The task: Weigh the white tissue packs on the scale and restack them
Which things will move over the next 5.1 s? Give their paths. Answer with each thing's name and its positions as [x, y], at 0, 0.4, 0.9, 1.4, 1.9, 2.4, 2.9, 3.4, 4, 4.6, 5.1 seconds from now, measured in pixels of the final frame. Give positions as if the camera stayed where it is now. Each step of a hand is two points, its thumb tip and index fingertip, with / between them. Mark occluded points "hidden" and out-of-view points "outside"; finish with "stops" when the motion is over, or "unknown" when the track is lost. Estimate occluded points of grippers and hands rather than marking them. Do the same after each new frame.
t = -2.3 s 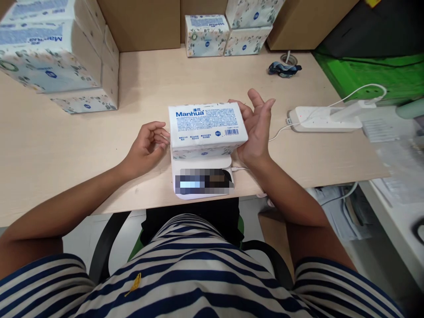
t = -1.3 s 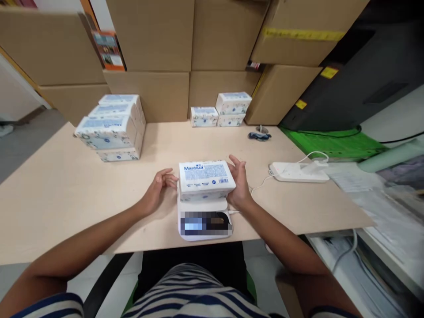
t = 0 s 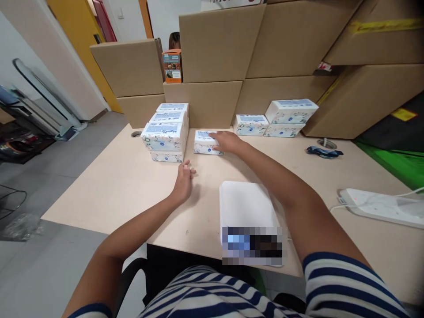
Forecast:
white Manhua tissue pack: [208, 142] [199, 132] [198, 128] [204, 126] stops
white Manhua tissue pack: [251, 125] [251, 125] [251, 125] [248, 125] [249, 134] [249, 150] [247, 147] [247, 147] [246, 146] [258, 196] [261, 195]
left hand: [185, 162]/[189, 162] [187, 165]/[189, 164] [188, 166]/[190, 164] [188, 165]/[190, 164] [191, 165]/[192, 163] [198, 165]/[197, 161] [199, 167]/[197, 163] [200, 168]/[196, 162] [201, 171]/[196, 162] [207, 177]/[203, 164] [218, 194]/[218, 182]
right hand: [212, 150]/[209, 137] [202, 137]/[204, 130] [201, 135]/[202, 126] [238, 120]/[245, 119] [235, 143]/[246, 127] [241, 168]/[243, 142] [241, 167]/[244, 140] [247, 161]/[243, 141] [233, 162]/[241, 130] [257, 218]/[241, 179] [276, 202]/[268, 159]

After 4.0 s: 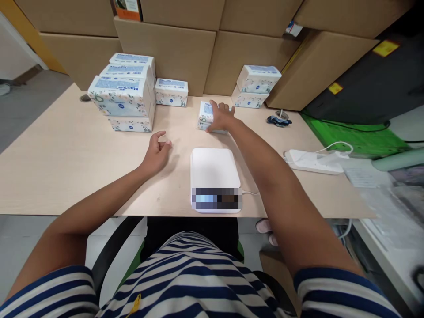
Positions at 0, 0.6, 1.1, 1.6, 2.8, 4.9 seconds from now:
white Manhua tissue pack: [213, 117] [221, 160] [167, 74] stops
left hand: [168, 141]/[163, 132] [174, 147]/[170, 133] [185, 162]/[186, 152] [189, 171]/[187, 155] [187, 165]/[187, 151] [167, 157]/[157, 159]
right hand: [201, 133]/[209, 99] [219, 178]/[206, 145] [234, 160]/[230, 123] [240, 145]/[265, 121] [273, 150]/[266, 121] [224, 69]/[232, 62]

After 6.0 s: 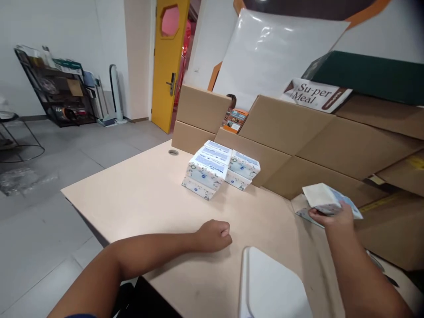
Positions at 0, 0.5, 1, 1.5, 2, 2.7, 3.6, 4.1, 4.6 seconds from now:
white Manhua tissue pack: [331, 201] [377, 279] [286, 259] [301, 270] [317, 287] stops
left hand: [226, 241]/[219, 238] [236, 234]/[223, 231] [253, 264]/[247, 248] [250, 277]/[268, 248] [253, 291]/[261, 238] [256, 298]/[262, 245] [255, 274]/[259, 233] [251, 296]/[258, 232] [250, 302]/[260, 233]
right hand: [324, 182]/[318, 183] outside/[392, 266] [342, 274]/[326, 283] [389, 310]/[326, 254] [417, 314]/[330, 260] [410, 307]/[327, 259] [421, 308]/[336, 261] outside/[340, 262] outside/[334, 260]

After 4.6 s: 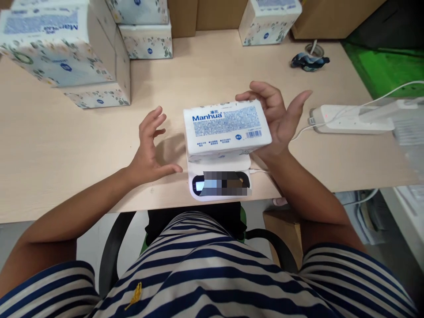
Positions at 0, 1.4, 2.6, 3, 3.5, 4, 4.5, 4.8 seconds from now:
white Manhua tissue pack: [227, 130] [194, 100] [141, 64] [140, 61] [140, 57] [142, 61] stops
white Manhua tissue pack: [269, 22] [269, 22] [269, 22] [269, 22] [269, 22] [252, 25] [243, 45] [218, 72]
left hand: [181, 181]/[163, 118] [163, 134]/[145, 109] [163, 136]/[147, 115] [164, 137]/[151, 115] [161, 135]/[151, 117] [158, 131]/[149, 116] [162, 132]/[152, 114] [164, 131]/[154, 112]
right hand: [318, 88]/[240, 88] [198, 119]/[197, 90] [153, 79]/[149, 62] [153, 78]/[149, 58] [166, 66]/[161, 43] [233, 39]/[255, 16] [231, 73]/[243, 34] [216, 90]/[216, 61]

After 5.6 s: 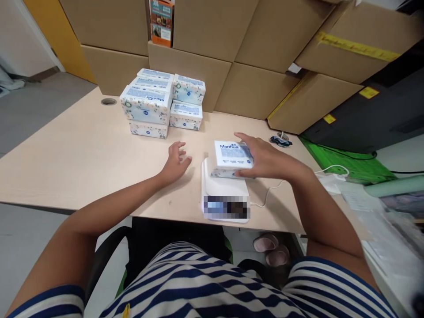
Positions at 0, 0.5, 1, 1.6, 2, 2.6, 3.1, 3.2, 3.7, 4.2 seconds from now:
white Manhua tissue pack: [234, 158] [239, 168] [239, 168] [239, 168] [225, 170] [206, 133] [186, 107] stops
left hand: [191, 158]/[185, 145] [192, 154]/[187, 142] [189, 155]/[189, 141] [192, 156]/[191, 142] [209, 186]/[207, 155] [186, 154]/[172, 136] [185, 158]/[175, 141] stops
right hand: [233, 176]/[231, 135] [284, 151]/[278, 125] [309, 160]/[289, 130] [260, 160]/[271, 135] [249, 166]/[240, 150] [193, 137]/[184, 113] [181, 112]/[171, 97] [177, 112]/[170, 93] [172, 109]/[170, 86] [171, 112]/[169, 94]

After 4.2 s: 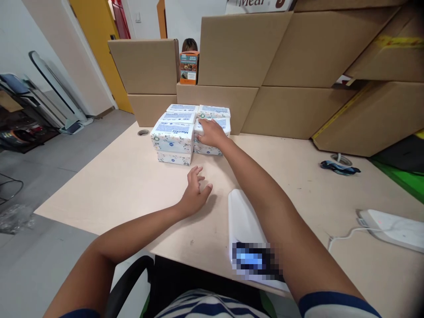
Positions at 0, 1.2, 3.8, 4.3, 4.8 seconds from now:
white Manhua tissue pack: [212, 131] [209, 127] [220, 127] stops
white Manhua tissue pack: [172, 138] [172, 138] [166, 164] [263, 200] [274, 195]
left hand: [211, 185]/[202, 169] [208, 181]/[210, 176] [138, 135]/[157, 151] [242, 153]/[250, 173] [244, 174]/[247, 165]
right hand: [197, 137]/[196, 121] [198, 139]/[206, 115] [321, 187]/[334, 178] [265, 241]/[318, 196] [376, 205]/[302, 168]

